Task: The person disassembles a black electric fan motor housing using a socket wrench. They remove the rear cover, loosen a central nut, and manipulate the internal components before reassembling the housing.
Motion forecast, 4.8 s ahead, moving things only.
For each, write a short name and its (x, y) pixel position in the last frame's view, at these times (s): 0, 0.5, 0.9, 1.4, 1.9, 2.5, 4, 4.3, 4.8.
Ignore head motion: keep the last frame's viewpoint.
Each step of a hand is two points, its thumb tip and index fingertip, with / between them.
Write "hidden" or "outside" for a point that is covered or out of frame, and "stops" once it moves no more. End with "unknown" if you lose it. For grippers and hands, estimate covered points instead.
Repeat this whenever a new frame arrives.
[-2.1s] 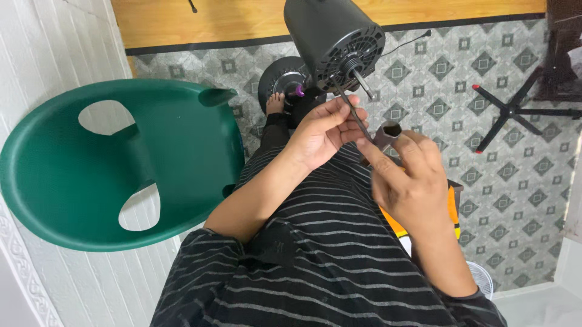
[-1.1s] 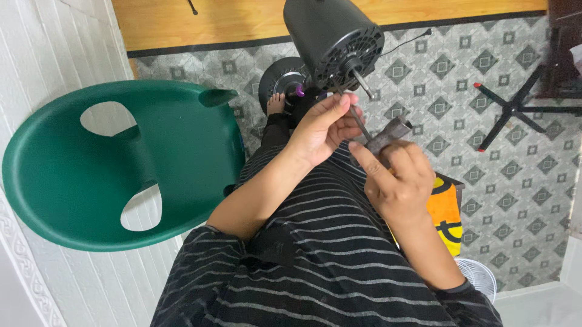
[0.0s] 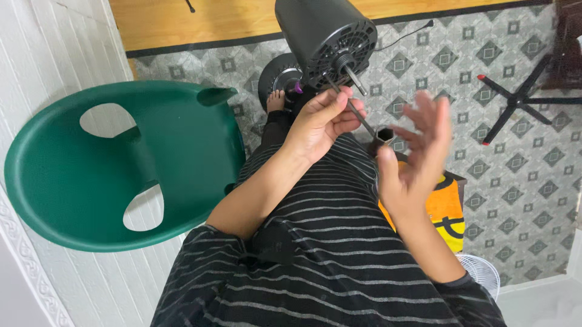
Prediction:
T-shaped metal socket wrench: (372, 133) (365, 107) (376, 131) (377, 128) (366, 131) (395, 154) (422, 228) (402, 242) (383, 243)
black fan motor housing on stand: (326, 38) (326, 38) (326, 38) (326, 38) (326, 38) (339, 55) (354, 84) (360, 87) (361, 89)
left hand: (338, 97)/(348, 94) (333, 96)/(344, 95) (334, 97)/(342, 95) (335, 101)/(342, 94) (332, 100)/(341, 92) (326, 84)/(308, 9) (351, 94)/(345, 27) (356, 97)/(355, 31) (354, 95)/(348, 38)
right hand: (380, 146)/(414, 108) (359, 137)/(351, 109) (401, 148)/(438, 104) (355, 154)/(372, 130) (364, 154)/(365, 127) (346, 157)/(346, 123) (375, 216)/(386, 217) (361, 226)/(373, 234) (401, 235)/(402, 235)

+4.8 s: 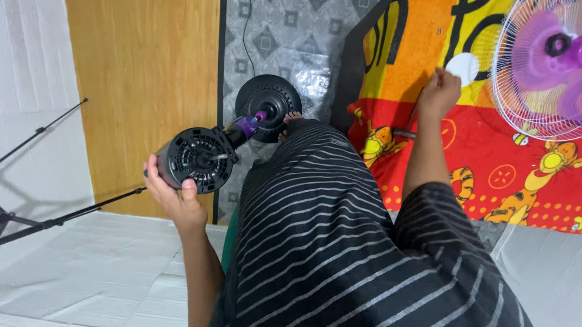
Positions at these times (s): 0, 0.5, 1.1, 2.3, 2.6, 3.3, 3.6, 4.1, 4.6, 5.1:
black fan motor housing on stand: (193, 161) (184, 175) (170, 171) (160, 177) (160, 177) (134, 205) (134, 205) (134, 205) (141, 183) (141, 185)
small metal screw: (439, 31) hidden hidden (131, 262) (129, 260) outside (149, 314) outside (100, 290) hidden
left hand: (191, 179)/(152, 159) (183, 194)/(146, 166) (168, 191)/(134, 172) (162, 184)/(123, 174) (162, 184)/(124, 173) (188, 214)/(188, 206) (202, 208)/(206, 199) (181, 210)/(178, 204) (167, 183)/(105, 197) (166, 182)/(103, 201)
right hand: (434, 74)/(437, 72) (432, 39)/(435, 41) (404, 32)/(403, 32) (162, 187)/(158, 180) (161, 186)/(159, 180) (191, 215)/(186, 219) (202, 227)/(193, 234) (178, 214)/(169, 218) (147, 198)/(139, 198) (146, 197)/(139, 204)

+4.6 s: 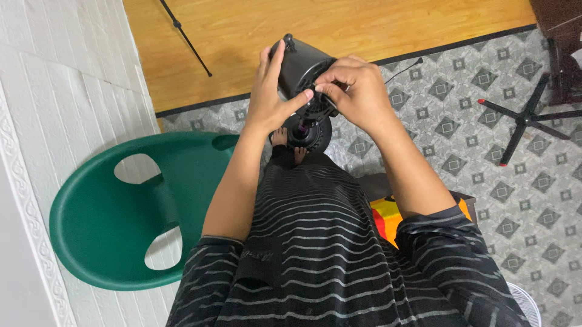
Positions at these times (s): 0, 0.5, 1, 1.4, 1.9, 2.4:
black fan motor housing on stand: (305, 73) (302, 73) (300, 74) (300, 76) (304, 81) (293, 75)
left hand: (311, 96)/(280, 42) (311, 95)/(277, 41) (311, 95)/(277, 42) (311, 96)/(277, 45) (308, 98)/(274, 48) (286, 95)/(261, 54)
right hand: (319, 87)/(321, 81) (322, 86)/(316, 83) (320, 83)/(315, 82) (316, 81)/(315, 75) (315, 81)/(326, 75) (463, 182)/(462, 183)

